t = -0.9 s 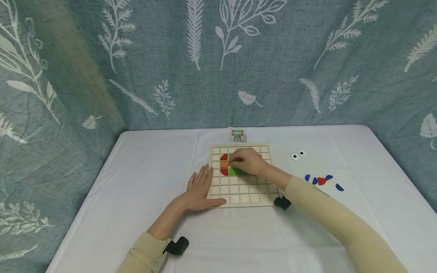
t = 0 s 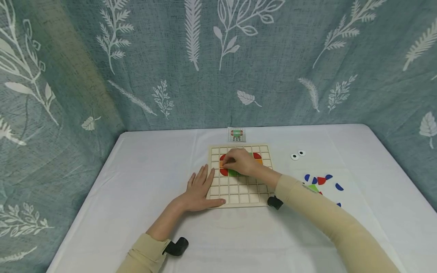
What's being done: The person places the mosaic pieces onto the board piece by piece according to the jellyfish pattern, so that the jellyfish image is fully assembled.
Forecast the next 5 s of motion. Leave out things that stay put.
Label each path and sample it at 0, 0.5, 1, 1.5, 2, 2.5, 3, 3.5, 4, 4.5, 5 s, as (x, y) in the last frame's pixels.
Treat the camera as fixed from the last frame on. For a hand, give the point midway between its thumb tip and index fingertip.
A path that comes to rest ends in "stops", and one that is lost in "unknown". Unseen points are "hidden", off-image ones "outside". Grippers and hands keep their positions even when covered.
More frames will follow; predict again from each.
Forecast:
round eye tile: (294, 156) (290, 158) (287, 159) (271, 158) (249, 163) stops
round eye tile: (301, 152) (301, 152) (301, 152) (301, 152) (301, 152) (298, 155) (295, 157) (248, 160) (232, 163) stops
right hand: (215, 165) (270, 153) (275, 158) (260, 158) (241, 161) (285, 149) (282, 157) (239, 161) (224, 164) (271, 163) (295, 186)

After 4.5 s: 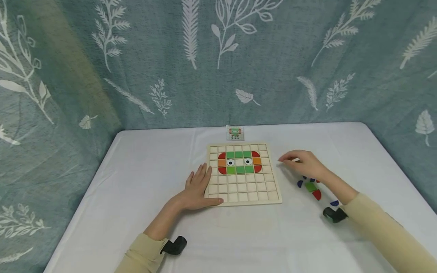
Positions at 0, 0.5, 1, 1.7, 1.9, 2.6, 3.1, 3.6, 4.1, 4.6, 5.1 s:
green square tile: (311, 187) (308, 186) (302, 187) (240, 178) stops
red quarter-circle tile: (318, 181) (318, 181) (318, 181) (318, 181) (318, 181) (321, 176) (314, 177) (287, 174) (250, 177) stops
right hand: (270, 162) (293, 185) (289, 185) (234, 180) (233, 179) (301, 175) (302, 176) (275, 173) (241, 178) (263, 176) (302, 194)

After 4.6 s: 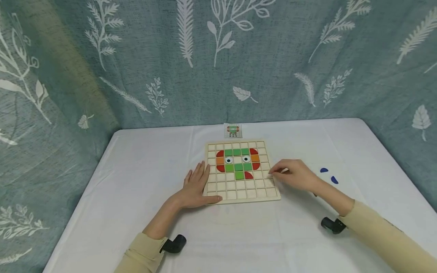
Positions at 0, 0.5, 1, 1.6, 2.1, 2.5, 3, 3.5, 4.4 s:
red quarter-circle tile: (315, 195) (313, 193) (301, 190) (293, 190) (237, 176) (230, 177) stops
right hand: (261, 174) (300, 191) (290, 190) (282, 189) (230, 177) (220, 177) (237, 170) (292, 169) (284, 173)

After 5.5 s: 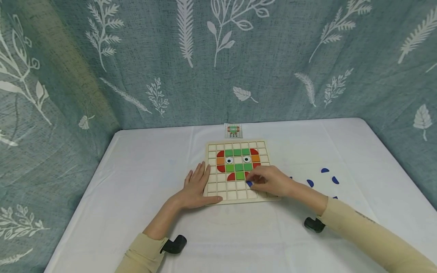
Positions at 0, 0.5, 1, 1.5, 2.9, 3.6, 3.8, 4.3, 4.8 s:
blue semicircle tile: (310, 183) (310, 183) (305, 182) (257, 192) (253, 193) stops
blue semicircle tile: (291, 178) (291, 178) (291, 178) (291, 178) (288, 182) (292, 186) (292, 187) (280, 183) (241, 185)
right hand: (239, 183) (292, 182) (289, 182) (246, 191) (276, 182) (278, 183) (279, 186) (266, 184) (229, 184)

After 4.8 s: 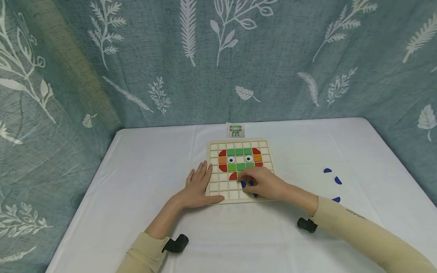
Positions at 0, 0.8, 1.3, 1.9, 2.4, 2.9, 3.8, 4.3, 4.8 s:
blue semicircle tile: (327, 170) (327, 170) (327, 170) (320, 176) (315, 175) (253, 191) (245, 194) stops
blue semicircle tile: (338, 180) (338, 180) (338, 180) (338, 180) (338, 180) (338, 180) (338, 180) (333, 179) (318, 179)
right hand: (231, 184) (232, 183) (258, 172) (303, 167) (300, 174) (243, 190) (271, 178) (319, 179) (303, 178)

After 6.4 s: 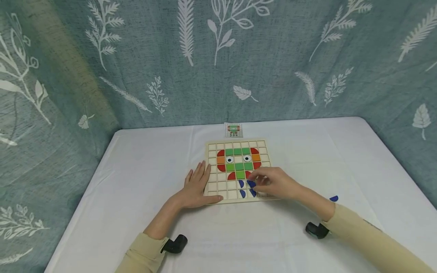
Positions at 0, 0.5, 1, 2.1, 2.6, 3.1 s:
blue semicircle tile: (251, 184) (231, 183) (231, 184) (231, 184) (231, 184) hidden
blue semicircle tile: (334, 199) (334, 199) hidden (315, 189) (242, 191) (234, 192)
right hand: (242, 183) (219, 183) (271, 182) (299, 187) (231, 192) (222, 192)

